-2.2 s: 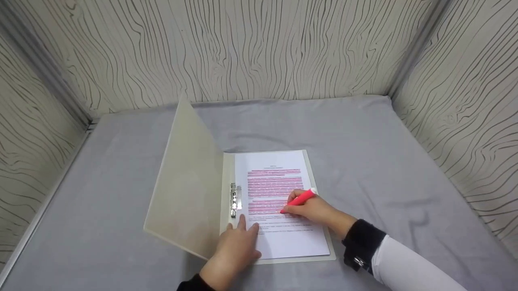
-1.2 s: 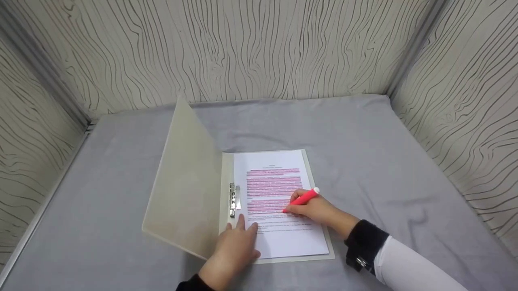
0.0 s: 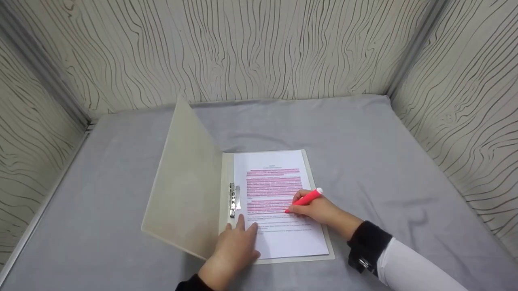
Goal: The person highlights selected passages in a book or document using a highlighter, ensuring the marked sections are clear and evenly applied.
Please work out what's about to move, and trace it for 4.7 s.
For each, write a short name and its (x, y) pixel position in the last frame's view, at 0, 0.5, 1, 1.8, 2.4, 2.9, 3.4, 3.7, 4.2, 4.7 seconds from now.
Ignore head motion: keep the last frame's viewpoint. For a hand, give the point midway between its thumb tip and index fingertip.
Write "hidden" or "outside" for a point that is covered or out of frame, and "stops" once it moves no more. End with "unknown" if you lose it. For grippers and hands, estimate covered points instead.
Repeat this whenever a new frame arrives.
pink highlighter pen: (305, 200) (307, 200) (309, 200) (312, 200) (315, 200) stops
right hand: (298, 215) (299, 215) (301, 215) (305, 215) (307, 215) stops

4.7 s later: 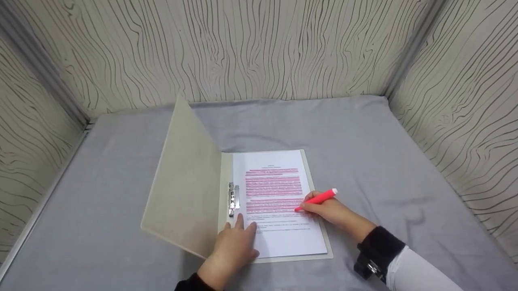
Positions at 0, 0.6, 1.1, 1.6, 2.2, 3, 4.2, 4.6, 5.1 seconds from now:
pink highlighter pen: (317, 200) (304, 197) (270, 202) (267, 201) (269, 202) (270, 202) (274, 202) stops
right hand: (308, 213) (296, 213) (265, 218) (262, 217) (263, 219) (266, 219) (269, 219) stops

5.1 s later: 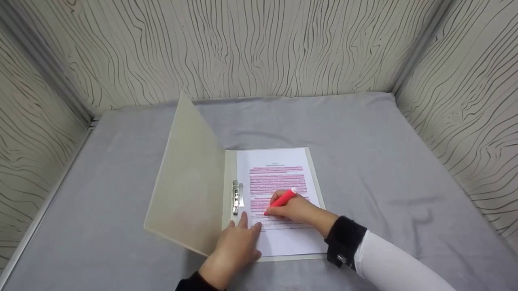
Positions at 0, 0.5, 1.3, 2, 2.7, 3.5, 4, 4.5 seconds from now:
pink highlighter pen: (281, 200) (284, 201) (288, 200) (291, 200) (293, 201) (297, 200) stops
right hand: (276, 217) (278, 216) (282, 216) (285, 216) (288, 216) (291, 215) stops

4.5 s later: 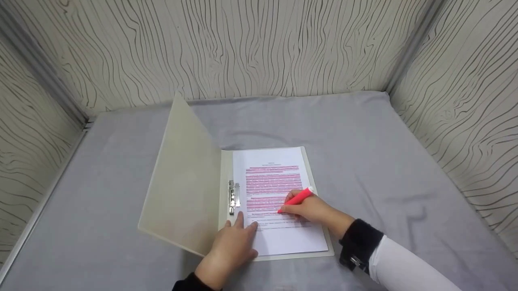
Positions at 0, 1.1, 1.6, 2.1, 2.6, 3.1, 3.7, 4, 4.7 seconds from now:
pink highlighter pen: (295, 200) (301, 199) (303, 199) (306, 199) (308, 199) (311, 199) (312, 198) (314, 199) (317, 199)
right hand: (290, 215) (295, 215) (296, 215) (299, 215) (301, 215) (303, 214) (305, 215) (307, 214) (310, 215)

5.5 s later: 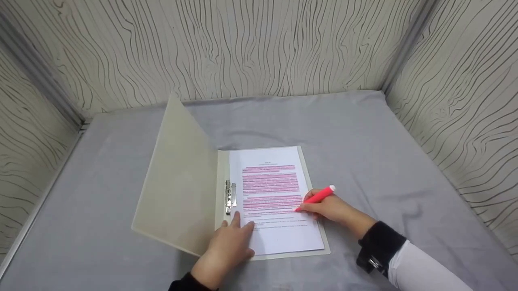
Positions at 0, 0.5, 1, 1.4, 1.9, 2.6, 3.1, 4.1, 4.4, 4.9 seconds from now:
pink highlighter pen: (316, 198) (319, 198) (321, 198) (322, 199) (323, 198) (324, 190) (273, 201) stops
right hand: (308, 213) (310, 213) (313, 213) (313, 213) (315, 213) (313, 205) (268, 217) (265, 222) stops

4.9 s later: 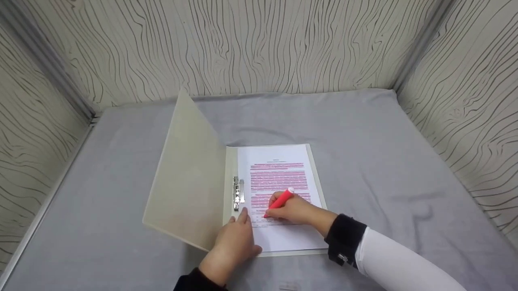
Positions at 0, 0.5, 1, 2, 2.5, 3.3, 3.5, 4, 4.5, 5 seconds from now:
pink highlighter pen: (279, 201) (281, 201) (285, 201) (292, 202) (294, 201) (298, 201) (300, 201) (303, 201) (306, 201) (308, 201)
right hand: (275, 219) (277, 219) (280, 219) (287, 218) (289, 218) (293, 218) (294, 218) (297, 219) (300, 218) (302, 218)

